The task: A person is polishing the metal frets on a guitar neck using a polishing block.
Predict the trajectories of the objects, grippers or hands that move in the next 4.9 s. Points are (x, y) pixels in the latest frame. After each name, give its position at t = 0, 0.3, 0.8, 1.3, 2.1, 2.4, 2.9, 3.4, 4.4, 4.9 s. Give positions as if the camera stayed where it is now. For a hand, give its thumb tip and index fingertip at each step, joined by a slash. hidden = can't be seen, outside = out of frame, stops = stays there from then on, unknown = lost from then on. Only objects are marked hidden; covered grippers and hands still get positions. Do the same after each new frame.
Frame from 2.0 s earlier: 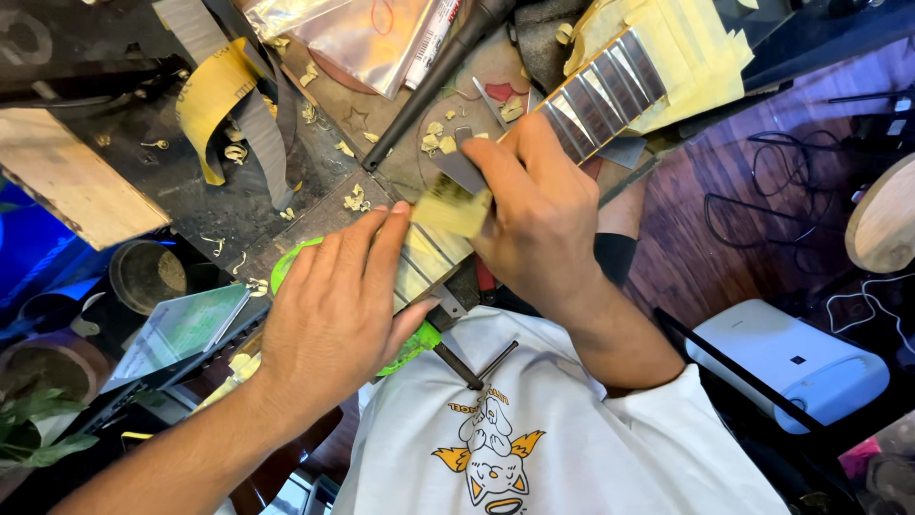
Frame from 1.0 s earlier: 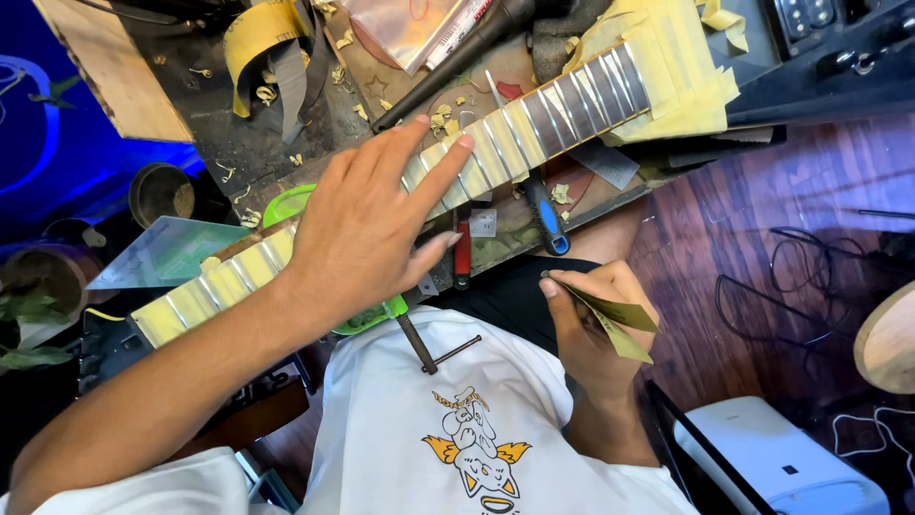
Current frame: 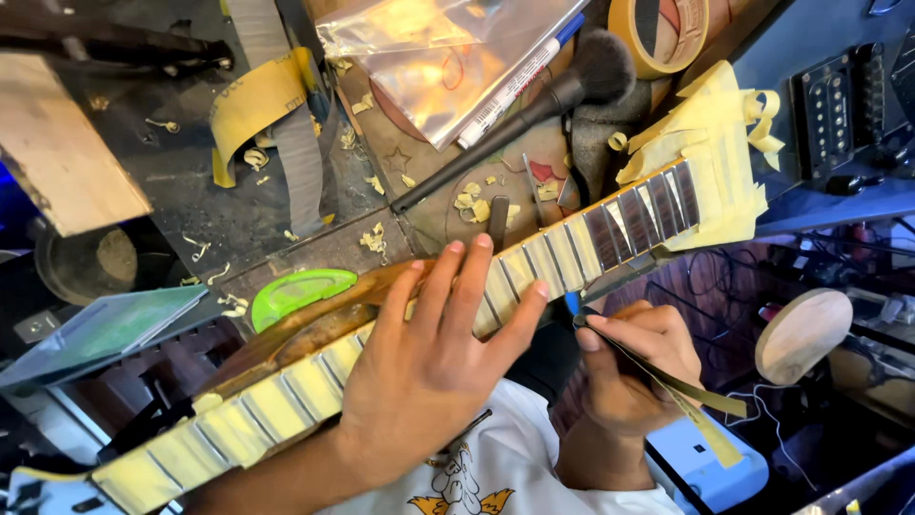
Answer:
folded gray and yellow sandpaper strip: (669, 386) (659, 377) (663, 349) (663, 374) outside outside outside outside outside outside
left hand: (499, 323)/(537, 286) (521, 328)/(542, 283) (534, 306)/(527, 283) (516, 329)/(509, 306) (589, 487)/(598, 439) outside/(631, 494) outside/(655, 505) outside outside/(618, 496) outside
right hand: (581, 330)/(599, 317) (575, 309)/(597, 299) (573, 288)/(590, 281) (577, 315)/(597, 305) (584, 467)/(583, 448) outside/(624, 512) outside outside outside/(639, 505) outside

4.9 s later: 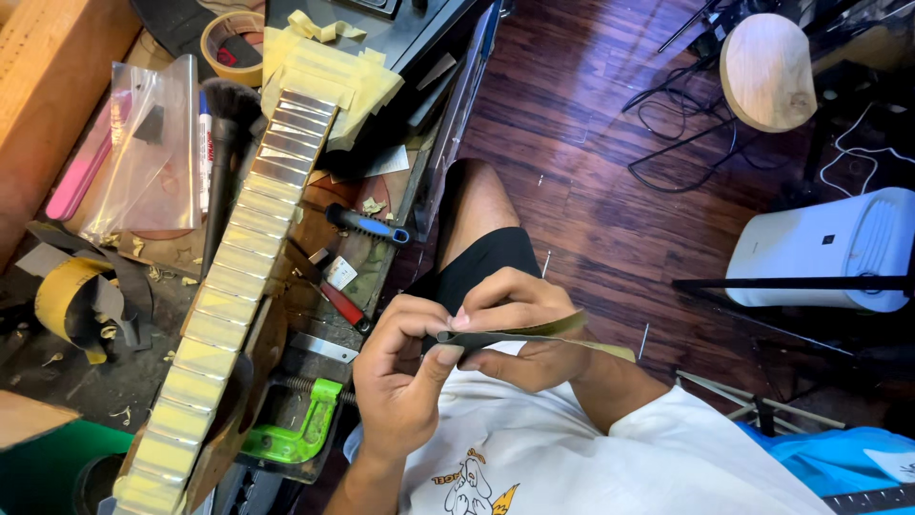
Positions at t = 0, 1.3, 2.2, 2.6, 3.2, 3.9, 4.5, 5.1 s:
folded gray and yellow sandpaper strip: (522, 335) (533, 356) (535, 365) (535, 369) (508, 310) (521, 300) (526, 308) (510, 297)
left hand: (449, 343)/(450, 339) (487, 356)/(465, 347) (492, 381)/(475, 363) (484, 352)/(468, 357) (437, 336)/(417, 335) (465, 327)/(463, 320) (472, 338)/(472, 329) (472, 335)/(473, 330)
right hand: (467, 364)/(461, 325) (463, 361)/(487, 334) (485, 376)/(493, 349) (472, 360)/(484, 345) (557, 352)/(546, 325) (656, 350)/(575, 290) (687, 372)/(523, 330) (700, 370)/(502, 332)

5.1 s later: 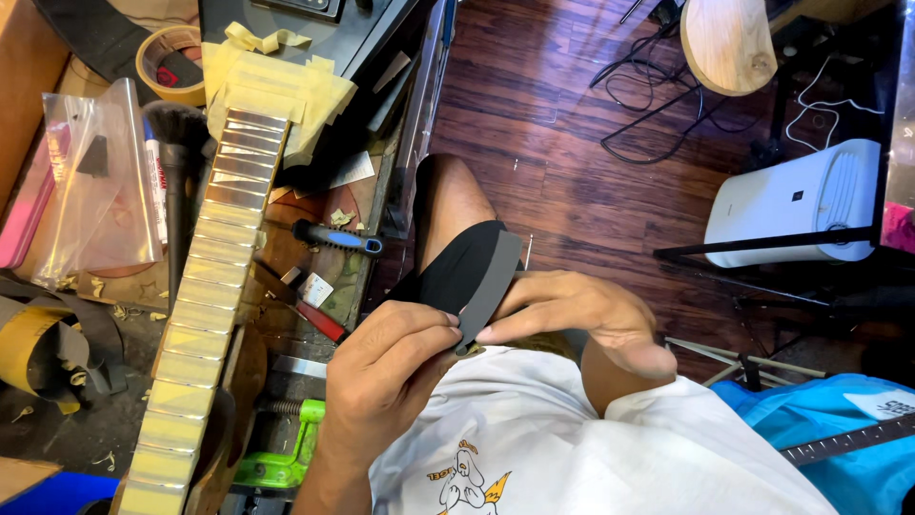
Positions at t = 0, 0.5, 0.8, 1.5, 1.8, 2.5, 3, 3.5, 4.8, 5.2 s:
folded gray and yellow sandpaper strip: (489, 300) (488, 300) (487, 291) (481, 279) (494, 297) (487, 286) (505, 318) (516, 330) (512, 362) (528, 360)
left hand: (455, 342)/(455, 336) (470, 341)/(464, 333) (463, 334)/(464, 330) (466, 332)/(462, 324) (472, 350)/(463, 340) (468, 340)/(465, 333) (458, 349)/(460, 347) (449, 358)/(446, 357) (436, 338)/(447, 338) (449, 341)/(457, 334)
right hand: (680, 359)/(485, 336) (647, 386)/(485, 347) (611, 405)/(484, 345) (531, 399)/(474, 340) (588, 390)/(488, 345) (564, 437)/(480, 345) (613, 386)/(506, 349) (478, 364)/(463, 321) (482, 335)/(465, 329) (474, 334)/(456, 327)

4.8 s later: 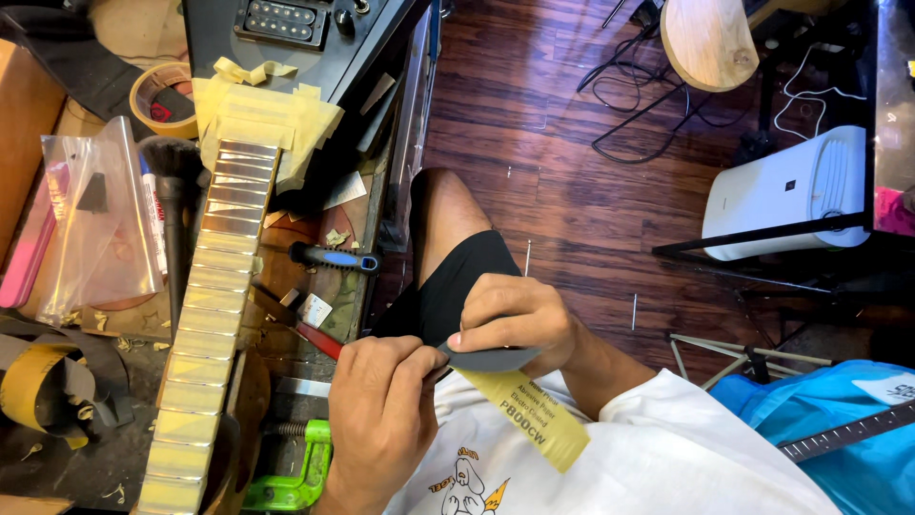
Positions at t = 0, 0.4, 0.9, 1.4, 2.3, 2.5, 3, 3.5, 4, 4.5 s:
folded gray and yellow sandpaper strip: (500, 375) (515, 372) (529, 373) (530, 366) (528, 368) (527, 370) (522, 361) stops
left hand: (424, 355)/(436, 355) (437, 358)/(445, 350) (452, 374)/(456, 366) (449, 372)/(456, 358) (450, 373)/(455, 359) (448, 374)/(453, 360) (443, 370)/(450, 357) (439, 368)/(444, 357) (435, 363)/(437, 356) (430, 362)/(436, 356)

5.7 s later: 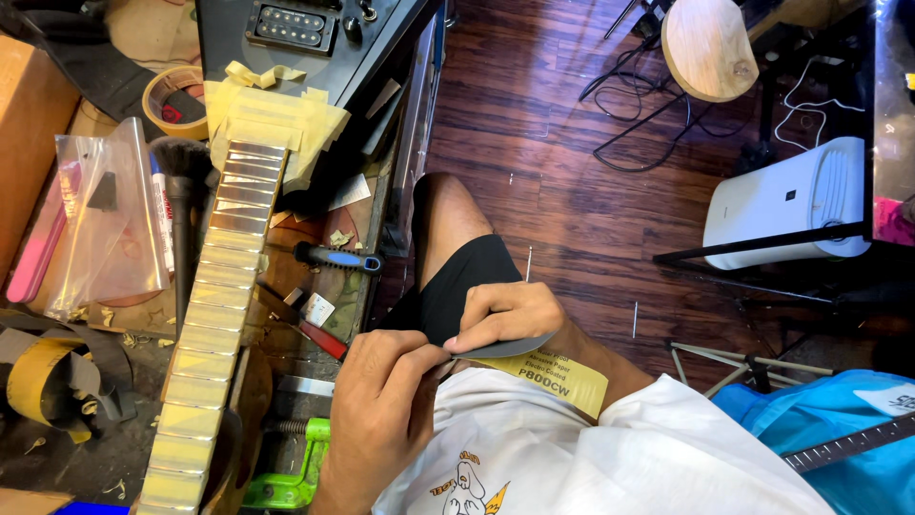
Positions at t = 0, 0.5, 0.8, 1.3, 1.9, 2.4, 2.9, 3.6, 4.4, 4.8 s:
folded gray and yellow sandpaper strip: (518, 359) (525, 337) (500, 316) (408, 322) (343, 299) (318, 292) (271, 331) (248, 325) (298, 331) (268, 329)
left hand: (434, 361)/(439, 356) (443, 361)/(444, 334) (438, 338)/(417, 319) (343, 356)/(331, 346) (230, 399)/(142, 402) (236, 400)/(164, 399) (242, 399)/(168, 394) (245, 402)/(168, 394) (248, 400)/(171, 395) (237, 405)/(170, 395)
right hand: (456, 353)/(445, 350) (452, 346)/(454, 331) (432, 330)/(432, 318) (355, 349)/(350, 337) (289, 310)/(288, 302) (275, 305)/(277, 296) (236, 305)/(237, 294) (214, 304)/(213, 292) (260, 306)/(256, 298) (226, 308)/(224, 294)

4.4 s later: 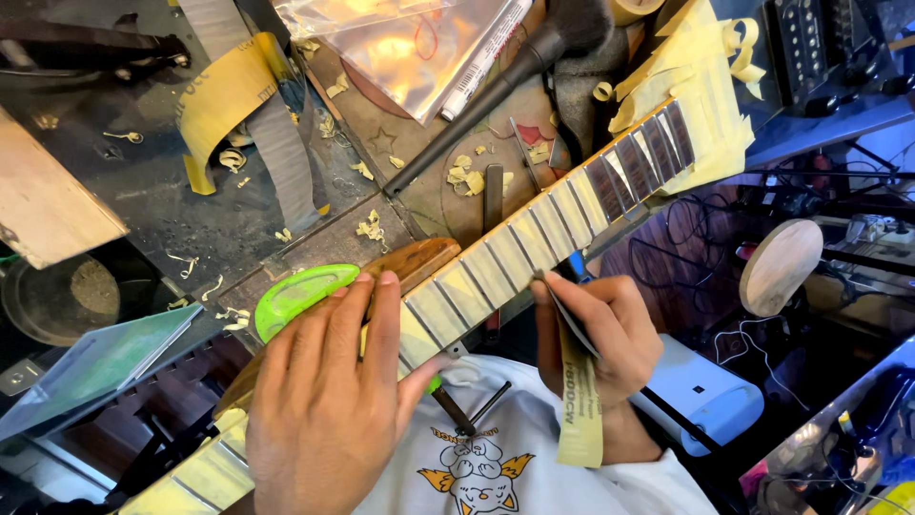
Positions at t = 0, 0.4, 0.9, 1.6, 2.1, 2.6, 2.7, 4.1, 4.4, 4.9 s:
folded gray and yellow sandpaper strip: (576, 358) (556, 331) (558, 338) (544, 338) (538, 336) (516, 305) (496, 278) (571, 348) (563, 336) (592, 344)
right hand: (536, 277)/(548, 273) (516, 255)/(528, 242) (519, 261)/(532, 249) (517, 262)/(530, 251) (516, 259)/(527, 248) (505, 248)/(517, 232) (492, 220)/(494, 206) (530, 267)/(536, 259) (516, 258)/(524, 251) (525, 276)/(535, 266)

